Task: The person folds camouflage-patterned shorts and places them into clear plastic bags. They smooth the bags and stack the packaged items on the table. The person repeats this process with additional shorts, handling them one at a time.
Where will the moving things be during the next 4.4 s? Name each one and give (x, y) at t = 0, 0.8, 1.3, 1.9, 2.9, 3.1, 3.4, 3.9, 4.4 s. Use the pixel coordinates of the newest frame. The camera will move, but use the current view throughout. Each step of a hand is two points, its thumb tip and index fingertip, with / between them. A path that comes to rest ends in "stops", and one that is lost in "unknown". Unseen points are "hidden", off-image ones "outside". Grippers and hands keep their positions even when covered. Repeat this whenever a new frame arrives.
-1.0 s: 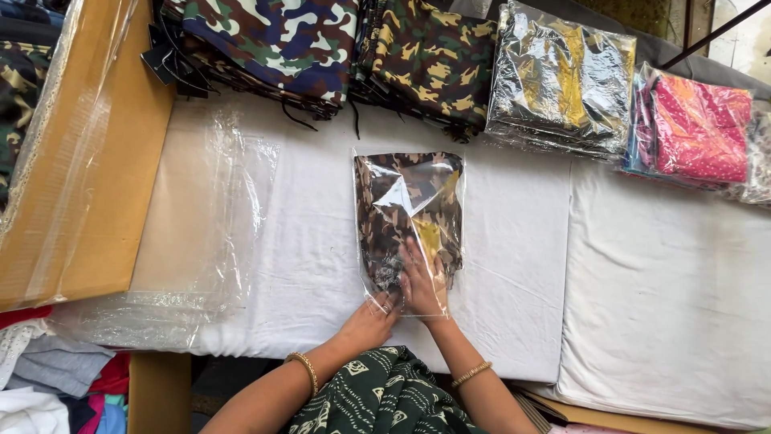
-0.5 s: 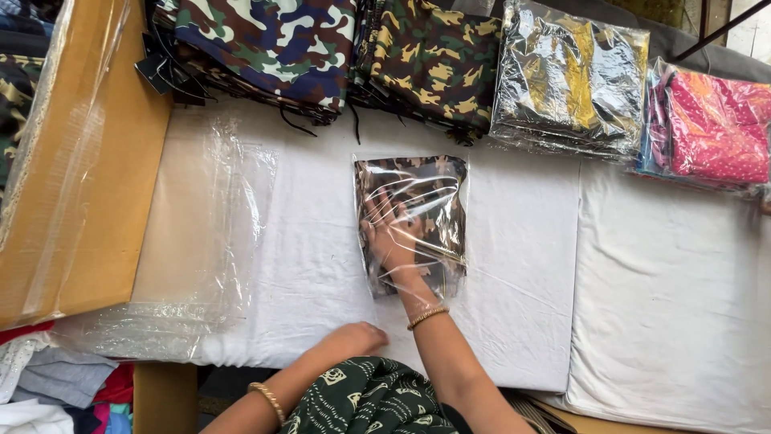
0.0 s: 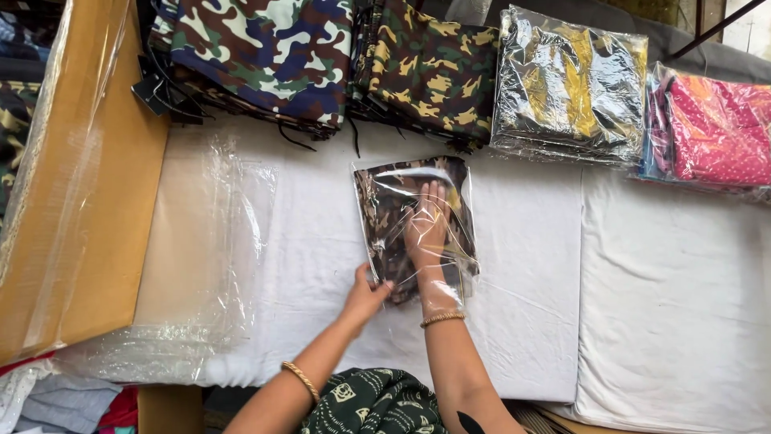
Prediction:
brown camouflage shorts in clear plastic bag: (417, 228) (419, 232) (419, 229) (416, 233) (389, 228) (419, 230) (433, 227) (410, 268) (416, 239)
left hand: (389, 283)/(369, 265) (400, 281)/(390, 272) (402, 280)/(392, 266) (375, 277)/(368, 266) (416, 290)/(390, 243) (469, 326)/(460, 273) (384, 299)/(384, 253) (343, 342)/(354, 313) (351, 309)/(367, 291)
right hand: (411, 207)/(427, 182) (418, 197)/(448, 180) (419, 184)/(449, 162) (410, 294)/(426, 264) (408, 303)/(399, 282) (395, 332)/(397, 302) (459, 345)/(452, 338) (442, 342)/(441, 341) (472, 299)/(478, 291)

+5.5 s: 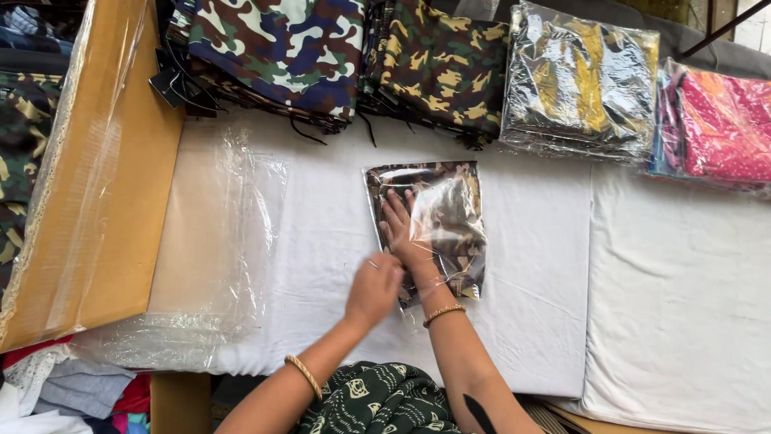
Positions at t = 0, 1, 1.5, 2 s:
left hand: (399, 271)/(395, 264) (369, 168)/(373, 179) (375, 172)/(374, 175) (388, 228)/(374, 210)
right hand: (386, 219)/(386, 199) (371, 208)/(367, 183) (387, 274)/(380, 246) (409, 297)/(408, 259)

